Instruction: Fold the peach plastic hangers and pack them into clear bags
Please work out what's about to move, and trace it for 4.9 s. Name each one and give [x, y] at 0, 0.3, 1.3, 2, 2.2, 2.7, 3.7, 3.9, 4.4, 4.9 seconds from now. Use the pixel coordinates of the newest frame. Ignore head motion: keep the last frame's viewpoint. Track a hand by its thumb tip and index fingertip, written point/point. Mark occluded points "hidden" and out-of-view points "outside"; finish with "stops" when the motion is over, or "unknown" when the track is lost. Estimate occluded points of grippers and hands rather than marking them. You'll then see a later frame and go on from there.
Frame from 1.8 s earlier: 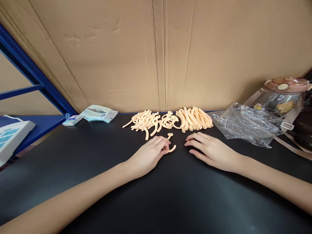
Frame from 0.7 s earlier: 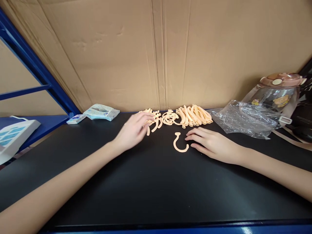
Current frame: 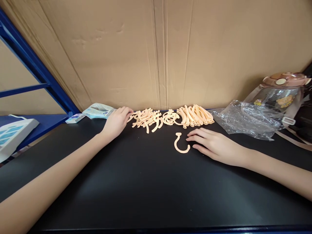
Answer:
flat notched peach hanger extension: hidden hidden hidden hidden hidden hidden [177, 131] [189, 147] [187, 164] [185, 159]
left hand: [131, 113]/[133, 115] [119, 103]/[121, 103] [165, 116]/[164, 106] [140, 121]/[141, 113] [146, 126]/[144, 117] [154, 132]/[150, 132] [173, 140]/[167, 143] [176, 155]/[173, 155] [169, 156]/[165, 162] [156, 128]/[151, 128]
right hand: [195, 146]/[188, 142] [195, 146]/[187, 143] [196, 146]/[188, 142] [195, 145]/[188, 142] [195, 145]/[188, 142] [195, 145]/[188, 142] [194, 144]/[185, 134] [199, 138]/[191, 119] [197, 144]/[189, 146] [197, 144]/[188, 145]

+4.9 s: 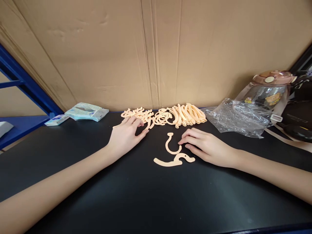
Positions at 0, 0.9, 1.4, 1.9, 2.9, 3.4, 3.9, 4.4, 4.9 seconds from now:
flat notched peach hanger extension: hidden [139, 112] [171, 153] [173, 155] [173, 159] [171, 162] stops
long curved peach hanger arm: hidden hidden hidden hidden [196, 117] [186, 121] [169, 129] [172, 134] [172, 136]
left hand: [146, 129]/[141, 129] [137, 117]/[133, 126] [157, 146]/[145, 154] [168, 169]/[172, 140] [166, 163]/[167, 161] [154, 138]/[162, 122] [156, 138]/[156, 128] [154, 138]/[161, 135] [154, 139]/[163, 140]
right hand: [188, 145]/[179, 146] [187, 147]/[179, 145] [190, 135]/[188, 136] [187, 138]/[181, 134] [198, 118]/[197, 120] [194, 126]/[191, 127] [188, 136]/[184, 138] [196, 121]/[193, 122] [202, 113]/[206, 119]

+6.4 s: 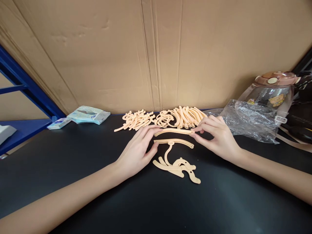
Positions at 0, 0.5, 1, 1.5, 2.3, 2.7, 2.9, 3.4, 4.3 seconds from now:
peach plastic hanger hook: [166, 155] [166, 155] [166, 155] [166, 155] [178, 133] [182, 124] [182, 123] [176, 126] [184, 139]
long curved peach hanger arm: [174, 131] [172, 133] [172, 140] [156, 144] [140, 144] [155, 147] [157, 148] [157, 151] [157, 143]
left hand: [157, 142]/[163, 131] [157, 139]/[160, 133] [161, 146]/[160, 146] [148, 134]/[148, 132] [152, 131]/[154, 133] [153, 143]/[158, 149] [156, 142]/[159, 142] [157, 142]/[152, 149] [166, 155]/[169, 154]
right hand: [192, 133]/[194, 134] [192, 134]/[193, 135] [192, 139]/[191, 139] [188, 142]/[181, 144] [188, 134]/[190, 139] [187, 136]/[190, 137] [186, 135]/[190, 136] [185, 138]/[180, 138] [178, 149]/[175, 143]

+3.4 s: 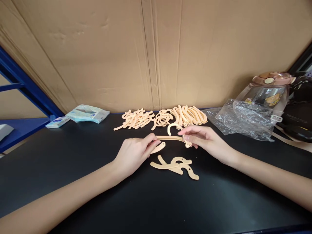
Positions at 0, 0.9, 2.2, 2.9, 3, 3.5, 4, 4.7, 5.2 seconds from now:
peach plastic hanger hook: [175, 125] [183, 137] [183, 135] [182, 131] [172, 123] [155, 117] [155, 122] [160, 127] [162, 128]
long curved peach hanger arm: [173, 138] [173, 138] [173, 138] [173, 138] [173, 138] [176, 138] [206, 141] [189, 148] [182, 147]
long curved peach hanger arm: [156, 150] [156, 142] [156, 145] [153, 150] [147, 150] [145, 140] [140, 148] [141, 157] [141, 156]
left hand: [156, 141]/[151, 148] [165, 153]/[168, 152] [167, 158]/[172, 154] [163, 150]/[168, 145] [160, 146]/[163, 140] [155, 136]/[153, 130] [149, 130]/[154, 133] [162, 140]/[160, 145] [162, 138]/[161, 144]
right hand: [184, 137]/[179, 136] [178, 147]/[174, 141] [175, 150]/[179, 148] [180, 141]/[178, 128] [184, 136]/[182, 124] [186, 137]/[186, 142] [192, 119]/[189, 129] [181, 144]/[183, 144] [180, 146]/[173, 142]

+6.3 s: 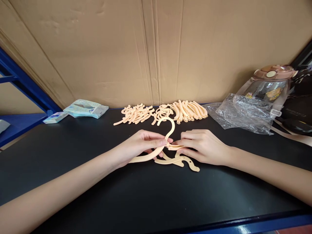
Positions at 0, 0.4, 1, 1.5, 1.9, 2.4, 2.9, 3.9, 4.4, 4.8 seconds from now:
long curved peach hanger arm: [179, 147] [180, 146] [180, 148] [180, 145] [179, 148] [180, 147] [179, 149] [183, 139] [174, 123] [173, 121]
long curved peach hanger arm: [149, 157] [149, 157] [150, 157] [153, 151] [151, 157] [149, 158] [150, 158] [153, 150] [154, 151] [157, 151]
left hand: [170, 141]/[173, 145] [170, 143]/[174, 143] [172, 146]/[172, 150] [171, 142]/[175, 145] [171, 141]/[175, 142] [172, 143]/[176, 144] [172, 148]/[176, 150] [173, 146]/[172, 150] [172, 148]/[170, 152] [168, 148]/[172, 142]
right hand: [178, 151]/[176, 148] [179, 151]/[174, 146] [180, 152]/[176, 146] [180, 149]/[175, 144] [179, 152]/[174, 146] [180, 150]/[176, 147] [179, 153]/[176, 147] [178, 144]/[177, 135] [178, 147]/[170, 140] [177, 150]/[172, 139]

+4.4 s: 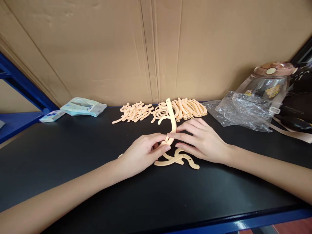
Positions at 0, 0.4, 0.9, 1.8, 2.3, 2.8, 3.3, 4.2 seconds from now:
peach plastic hanger hook: [170, 119] [171, 121] [174, 120] [175, 133] [177, 134] stops
long curved peach hanger arm: [173, 121] [173, 119] [178, 114] [174, 129] [174, 129] [175, 129] stops
long curved peach hanger arm: [153, 150] [156, 149] [172, 141] [174, 141] [175, 140] [177, 141] [178, 141] [175, 141]
left hand: [171, 146]/[169, 150] [167, 146]/[171, 140] [165, 143]/[169, 136] [162, 141]/[168, 141] [157, 142]/[171, 141] [153, 141]/[174, 143] [162, 148]/[171, 141] [168, 156]/[173, 156]
right hand: [177, 145]/[170, 138] [177, 148]/[171, 137] [181, 129]/[185, 129] [186, 127]/[180, 130] [185, 127]/[179, 129] [183, 127]/[182, 130] [187, 128]/[182, 127] [191, 154]/[193, 156]

